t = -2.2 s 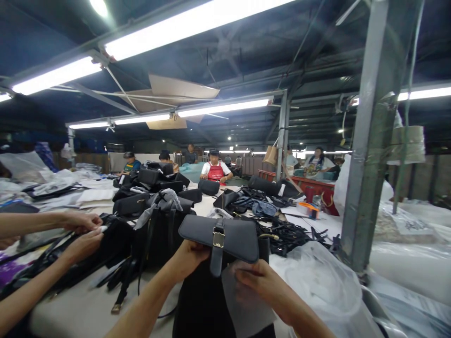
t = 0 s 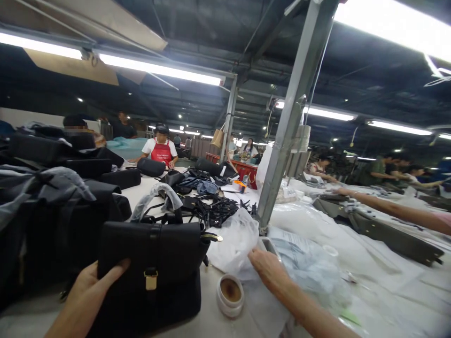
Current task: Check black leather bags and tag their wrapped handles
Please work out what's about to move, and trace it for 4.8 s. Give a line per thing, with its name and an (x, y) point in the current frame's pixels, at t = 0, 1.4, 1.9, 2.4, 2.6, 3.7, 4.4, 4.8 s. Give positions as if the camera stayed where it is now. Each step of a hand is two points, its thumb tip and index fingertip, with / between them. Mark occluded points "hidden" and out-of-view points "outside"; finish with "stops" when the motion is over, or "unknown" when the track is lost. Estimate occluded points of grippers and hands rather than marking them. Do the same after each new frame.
black leather flap bag with wrapped handle: (151, 274) hidden hidden (147, 264) (149, 274) (108, 285) (78, 296) (76, 313)
translucent white tissue sheet: (231, 258) (210, 241) (210, 241) hidden hidden hidden hidden hidden
black leather tag with strap and gold emblem: hidden hidden (228, 191) (223, 176) (229, 165) (157, 233) (152, 225) (150, 222)
right hand: (256, 256)/(250, 258) (220, 215)/(222, 215) (225, 189)/(224, 192) (223, 163)/(222, 171) (226, 164)/(220, 175) (144, 273)/(160, 284) (156, 241)/(154, 243) (153, 231)/(154, 232)

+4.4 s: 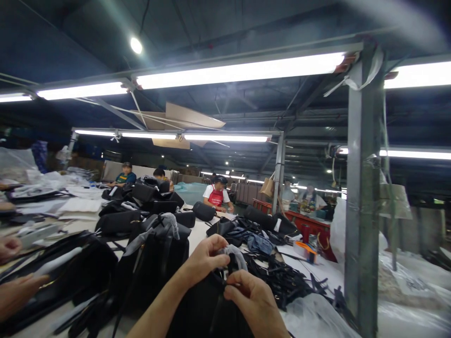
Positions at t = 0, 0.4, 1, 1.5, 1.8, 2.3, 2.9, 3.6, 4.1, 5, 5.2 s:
black leather flap bag with wrapped handle: (208, 308) (216, 316) outside outside outside outside outside outside (225, 332) outside outside
black leather tag with strap and gold emblem: (227, 272) (227, 269) (230, 272) (227, 274) (228, 275) (226, 269) (225, 265) (225, 270) (228, 269) (214, 295) (224, 305)
left hand: (229, 261)/(230, 251) (237, 237)/(239, 234) (223, 285)/(229, 283) (232, 286)/(228, 282) (229, 292)/(230, 292) (224, 285)/(226, 286) (234, 275)/(230, 276) (228, 265)/(216, 266) (223, 263)/(227, 271) (237, 262)/(235, 275) (239, 292)/(238, 301)
right hand: (230, 291)/(227, 293) (228, 279)/(228, 281) (229, 278)/(236, 279) (228, 279)/(234, 274) (227, 278)/(234, 276) (229, 279)/(236, 275) (229, 279)/(232, 258) (229, 286)/(230, 258) (232, 288)/(231, 281) outside/(200, 332) outside/(206, 330)

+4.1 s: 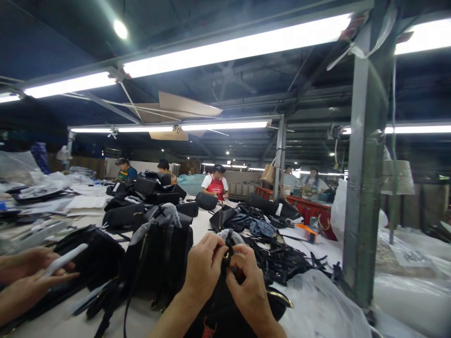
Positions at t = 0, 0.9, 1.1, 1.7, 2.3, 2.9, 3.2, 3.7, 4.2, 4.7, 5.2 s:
black leather flap bag with wrapped handle: (222, 308) (224, 319) (226, 326) stops
translucent white tissue sheet: hidden (317, 333) (317, 333) outside outside (260, 324) (262, 301) outside outside outside outside
black leather tag with strap and gold emblem: (227, 252) (213, 276) (223, 284) (224, 296) (216, 301) (238, 336) (239, 330) (228, 325) outside outside outside
left hand: (222, 246)/(225, 253) (235, 244)/(233, 257) (237, 272)/(236, 279) (236, 268)/(238, 286) (232, 264)/(229, 268) (246, 307)/(234, 307) (247, 298)/(241, 304) (237, 300)/(236, 310) (233, 330)/outside outside outside
right hand: (231, 269)/(230, 262) (217, 330)/(201, 309) (219, 324)/(208, 306) outside outside (251, 290)/(256, 296) (292, 278)/(276, 289) outside outside outside outside

